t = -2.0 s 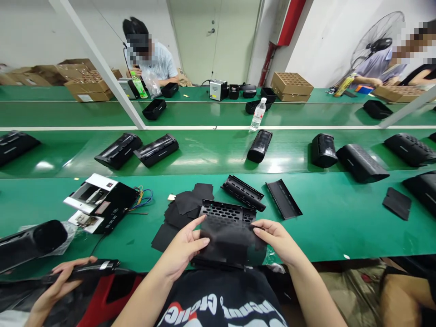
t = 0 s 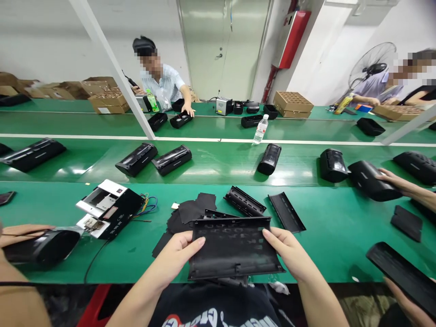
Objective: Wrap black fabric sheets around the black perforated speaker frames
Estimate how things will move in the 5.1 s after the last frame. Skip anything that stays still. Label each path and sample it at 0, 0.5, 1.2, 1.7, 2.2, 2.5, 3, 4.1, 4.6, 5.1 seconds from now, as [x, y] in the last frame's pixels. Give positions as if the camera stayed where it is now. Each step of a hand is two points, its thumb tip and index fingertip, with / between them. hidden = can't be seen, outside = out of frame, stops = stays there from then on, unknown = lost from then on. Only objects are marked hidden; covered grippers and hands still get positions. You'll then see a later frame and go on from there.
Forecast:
black perforated speaker frame: [233, 247] [234, 240] [253, 217] [313, 216] stops
black fabric sheet: [233, 249] [234, 240] [253, 217] [313, 216] [312, 214] stops
black fabric sheet: hidden hidden hidden [189, 217] [188, 219] [193, 210] [217, 229] [282, 221] [261, 218] [236, 228]
left hand: [208, 239]/[214, 242] [207, 239]/[214, 229] [205, 226]/[208, 230] [186, 226]/[185, 224] [187, 216]/[183, 219] [198, 211]/[194, 212] [220, 227]/[213, 226] [199, 206]/[194, 210] [213, 213]/[208, 203] [220, 222]/[220, 217]
right hand: [263, 233]/[253, 238] [264, 226]/[270, 231] [280, 223]/[275, 220] [315, 227]/[320, 231] unknown

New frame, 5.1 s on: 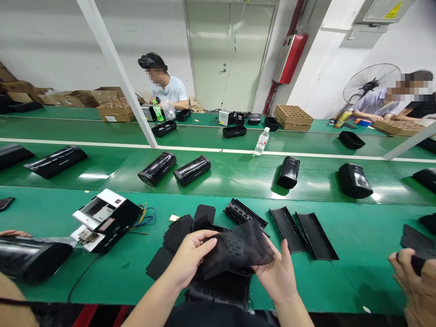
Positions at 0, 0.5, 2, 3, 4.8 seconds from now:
black perforated speaker frame: [221, 288] [221, 288] [216, 286] [224, 280] [311, 233]
black fabric sheet: [236, 249] [229, 254] [213, 293] [223, 284] [311, 233]
left hand: [220, 241]/[220, 236] [210, 254]/[210, 228] [200, 265]/[197, 266] [205, 260]/[205, 249] [198, 228]/[202, 219]
right hand: [276, 237]/[258, 231] [252, 249]/[246, 243] [241, 281]/[249, 272] [248, 262]/[246, 257] [315, 234]/[325, 234]

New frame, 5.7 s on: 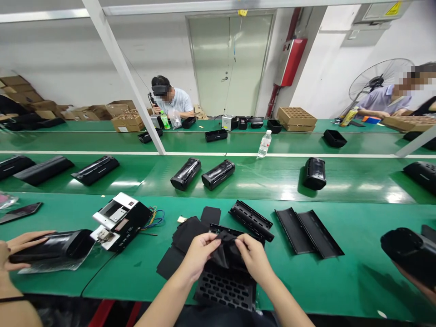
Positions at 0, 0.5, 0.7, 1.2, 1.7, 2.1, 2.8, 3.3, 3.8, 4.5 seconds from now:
black perforated speaker frame: [225, 289] [225, 289] [225, 289] [225, 289] [225, 289] [225, 289] [228, 285] [231, 265] [233, 263] [237, 268]
black fabric sheet: [227, 253] [291, 235] [287, 226] [242, 240] [234, 255] [225, 284] [226, 289] [231, 267] [233, 264] [237, 269]
black fabric sheet: [221, 256] [224, 235] [223, 236] stops
left hand: [223, 242]/[222, 242] [213, 228]/[207, 236] [209, 229]/[205, 224] [229, 237]/[229, 233] [210, 265]/[214, 264] [199, 306]/[210, 289] [207, 274]/[202, 268] [210, 250]/[204, 252] [214, 251]/[213, 246] [214, 257]/[217, 244]
right hand: [237, 241]/[236, 249] [308, 225]/[304, 228] [297, 225]/[294, 224] [275, 227]/[258, 223] [257, 266]/[251, 262] [259, 297]/[245, 288] [252, 291]/[257, 284] [259, 259]/[261, 261] [260, 254]/[263, 258] [250, 243]/[260, 243]

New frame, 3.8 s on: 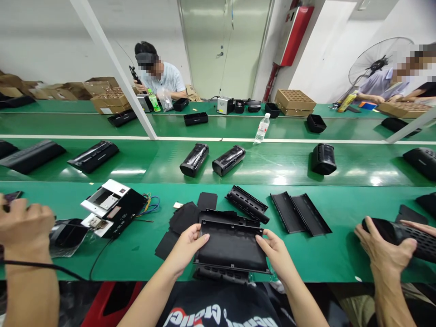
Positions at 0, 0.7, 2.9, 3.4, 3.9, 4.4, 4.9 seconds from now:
black perforated speaker frame: [232, 246] [237, 253] [317, 217] stops
black fabric sheet: [232, 248] [236, 254] [317, 217] stops
black fabric sheet: hidden hidden [219, 223] [213, 222] [225, 218] [207, 218] [208, 216]
black fabric sheet: [219, 217] [219, 217] hidden hidden [240, 216] [231, 223] [231, 223]
left hand: [211, 236]/[209, 231] [212, 242]/[215, 229] [205, 221]/[202, 214] [217, 222]/[212, 224] [207, 218]/[203, 218] [187, 208]/[190, 205] [190, 205]/[190, 204]
right hand: [257, 236]/[259, 239] [247, 226]/[257, 226] [320, 226]/[329, 230] [249, 224]/[248, 219] [252, 224]/[255, 231] [257, 232]/[260, 243] [223, 239]/[223, 228]

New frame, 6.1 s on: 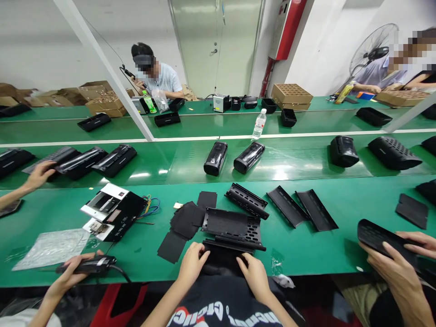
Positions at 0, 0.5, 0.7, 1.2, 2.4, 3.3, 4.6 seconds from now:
black perforated speaker frame: [223, 255] [227, 259] [220, 254] [220, 233] [224, 226] [236, 231] [253, 227]
black fabric sheet: [223, 259] [225, 263] [215, 257] [214, 234] [219, 226] [236, 232] [259, 227]
left hand: [209, 254]/[204, 258] [208, 250]/[202, 251] [198, 238]/[193, 239] [200, 225]/[191, 221] [201, 227]/[192, 203] [218, 253]/[228, 252] [213, 216]/[210, 204]
right hand: [239, 258]/[238, 260] [244, 262]/[251, 264] [240, 254]/[248, 259] [247, 221]/[261, 233] [257, 225]/[253, 222] [271, 234]/[266, 223] [272, 226]/[263, 218]

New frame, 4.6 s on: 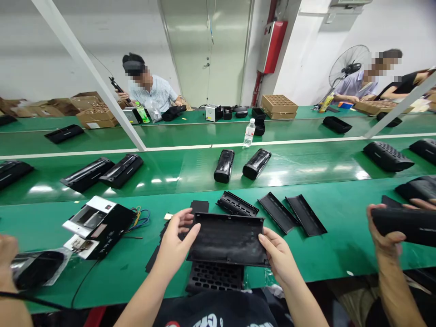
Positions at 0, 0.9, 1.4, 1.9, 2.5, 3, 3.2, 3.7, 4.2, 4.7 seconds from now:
black perforated speaker frame: [228, 239] [261, 206] hidden hidden [300, 212] stops
black fabric sheet: [228, 240] [261, 206] hidden hidden [300, 212] stops
black fabric sheet: [217, 232] [217, 232] [217, 232] [215, 233] [194, 240] [218, 251] [220, 257] [213, 267] [211, 278] [209, 282]
left hand: [200, 228]/[198, 215] [197, 225]/[196, 221] [190, 237]/[190, 234] [203, 220]/[203, 221] [197, 229]/[197, 235] [194, 244]/[197, 235] [204, 251]/[210, 242] [194, 257]/[195, 253] [194, 267]/[192, 266] [189, 269]/[189, 270]
right hand: [259, 235]/[251, 227] [281, 222]/[280, 218] unknown

